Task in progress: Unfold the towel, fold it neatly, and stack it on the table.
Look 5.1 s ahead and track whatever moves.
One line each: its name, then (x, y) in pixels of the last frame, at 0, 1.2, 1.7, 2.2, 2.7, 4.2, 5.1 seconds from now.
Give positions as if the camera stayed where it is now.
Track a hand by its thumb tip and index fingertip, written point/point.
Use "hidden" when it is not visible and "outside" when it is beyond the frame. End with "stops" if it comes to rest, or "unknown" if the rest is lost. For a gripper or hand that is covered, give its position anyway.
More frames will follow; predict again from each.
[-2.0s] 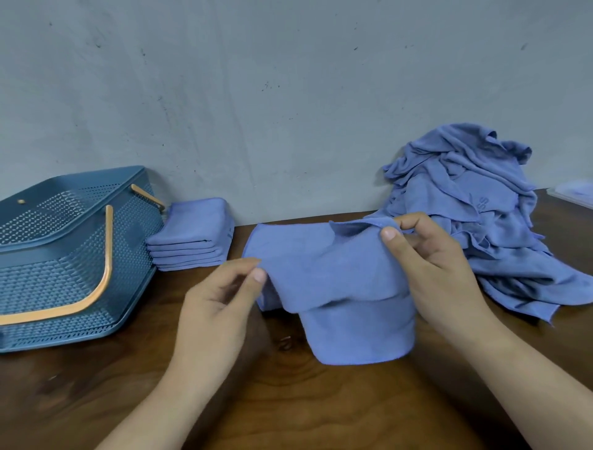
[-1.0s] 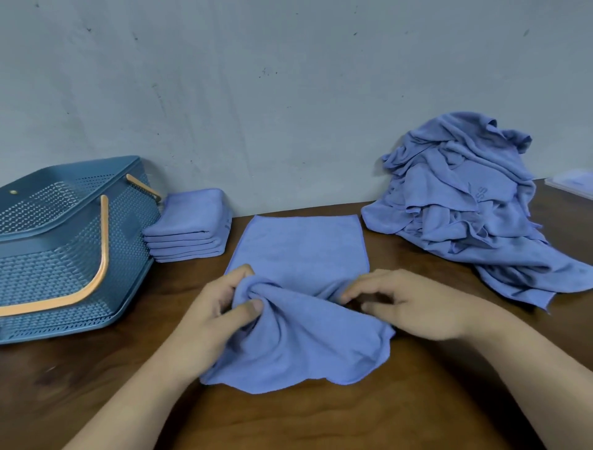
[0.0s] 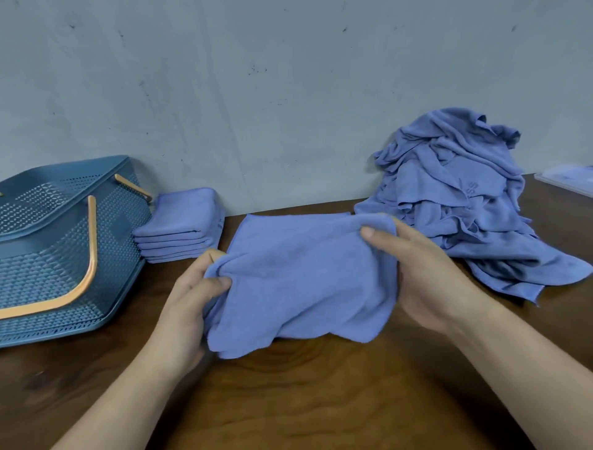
blue towel: (304, 278) (309, 264) (317, 278) (319, 278) (315, 307) (332, 351) (324, 340)
left hand: (230, 282)/(237, 280) (263, 283)/(248, 257) (229, 319)/(236, 309) (274, 301)/(265, 291) (217, 320)/(222, 315) (266, 293)/(268, 293) (232, 256)/(243, 250)
right hand: (362, 235)/(347, 233) (358, 280)/(354, 233) (413, 272)/(381, 240) (385, 264)/(371, 244) (388, 276)/(369, 259) (366, 266)/(356, 269) (361, 247)/(362, 237)

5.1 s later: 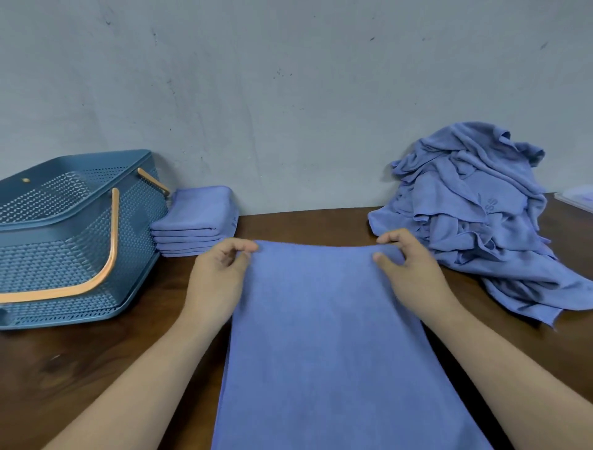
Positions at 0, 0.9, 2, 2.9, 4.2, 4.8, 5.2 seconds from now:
blue towel: (334, 348) (331, 355) (333, 362) (333, 372) stops
left hand: (247, 256)/(258, 251) (253, 280)/(260, 265) (262, 271)/(259, 251) (331, 340)/(306, 283) (298, 414)/(281, 340) (328, 405)/(324, 355) (297, 284)/(281, 254)
right hand: (376, 256)/(377, 247) (385, 258)/(368, 246) (380, 256)/(371, 249) (348, 345)/(344, 295) (364, 392)/(371, 322) (375, 433)/(360, 354) (355, 287)/(357, 256)

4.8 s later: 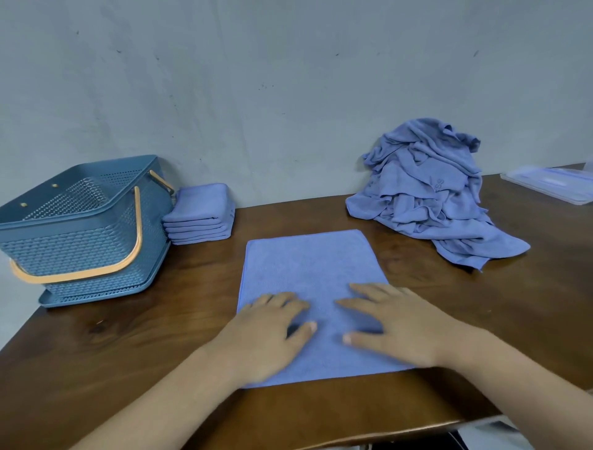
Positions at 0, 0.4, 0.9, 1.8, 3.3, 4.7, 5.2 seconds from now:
blue towel: (317, 302) (317, 302) (317, 302) (311, 294) (316, 275) (305, 247) (306, 245)
left hand: (314, 326)/(311, 299) (288, 255)/(274, 234) (270, 260)/(273, 248) (331, 369)/(325, 368) (251, 300)/(254, 306) (261, 255)/(260, 233) (272, 249)/(264, 233)
right hand: (345, 337)/(336, 295) (333, 253)/(336, 232) (345, 269)/(337, 248) (344, 378)/(336, 362) (400, 290)/(387, 288) (348, 250)/(345, 228) (340, 238)/(338, 219)

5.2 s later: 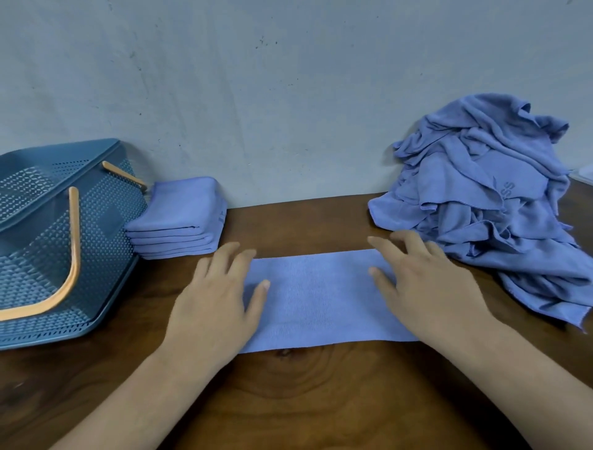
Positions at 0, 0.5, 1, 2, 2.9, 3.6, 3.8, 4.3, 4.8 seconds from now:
blue towel: (317, 301) (317, 301) (317, 301) (331, 299) (336, 301) (267, 325) (222, 339) (205, 344) (226, 329)
left hand: (269, 283)/(258, 255) (300, 329)/(294, 270) (343, 308)/(340, 261) (352, 317)/(335, 258) (340, 309)/(327, 261) (241, 323)/(245, 286) (239, 323)/(237, 277) (236, 320)/(215, 261) (231, 319)/(233, 271)
right hand: (368, 270)/(365, 238) (347, 330)/(339, 263) (348, 322)/(341, 261) (376, 268)/(367, 254) (370, 294)/(367, 253) (348, 251)/(321, 213) (295, 263)/(276, 239) (255, 298)/(240, 249) (278, 293)/(269, 274)

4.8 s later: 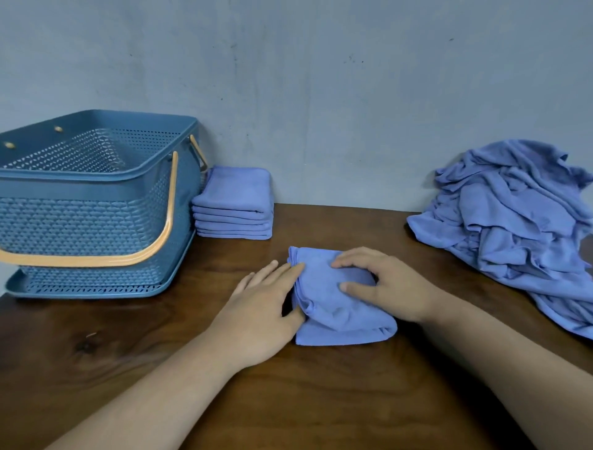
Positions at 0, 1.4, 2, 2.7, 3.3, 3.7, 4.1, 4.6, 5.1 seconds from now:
blue towel: (335, 299) (336, 298) (328, 282) (278, 218) (238, 181) (233, 183) stops
left hand: (302, 299)/(304, 256) (310, 306)/(306, 263) (312, 257)/(314, 241) (192, 215)/(209, 213) (207, 225)/(225, 217) (215, 228)/(230, 221) (255, 238)/(254, 230) (349, 292)/(352, 273) (505, 180)/(499, 157)
right hand: (343, 284)/(333, 265) (358, 266)/(362, 273) (362, 249)/(365, 225) (310, 179)/(283, 176) (253, 182)/(251, 169) (251, 183)/(250, 171) (297, 214)/(293, 198) (452, 260)/(448, 248) (521, 244)/(520, 232)

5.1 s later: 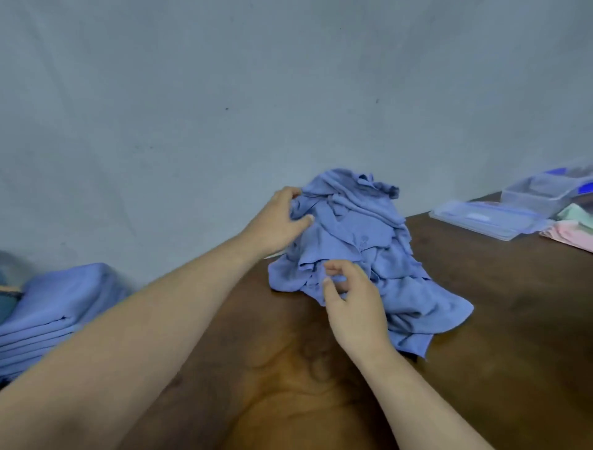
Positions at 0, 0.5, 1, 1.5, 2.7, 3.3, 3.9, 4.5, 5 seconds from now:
blue towel: (345, 191) (349, 192) (228, 244) (223, 310) (232, 313) (219, 352) (215, 321) (200, 394) (209, 434)
left hand: (309, 217)/(302, 195) (327, 179)/(324, 184) (155, 242)/(170, 228) (189, 395)/(184, 355) (166, 371)/(178, 359) (190, 391)/(175, 361) (102, 351)/(108, 345) (124, 370)/(139, 377) (163, 385)/(152, 438)
right hand: (328, 278)/(324, 266) (331, 277)/(328, 266) (306, 294)/(303, 278) (223, 380)/(222, 357) (190, 361)/(198, 381) (195, 354)/(188, 352) (247, 272)/(239, 280) (242, 357)/(223, 380) (206, 371)/(212, 384)

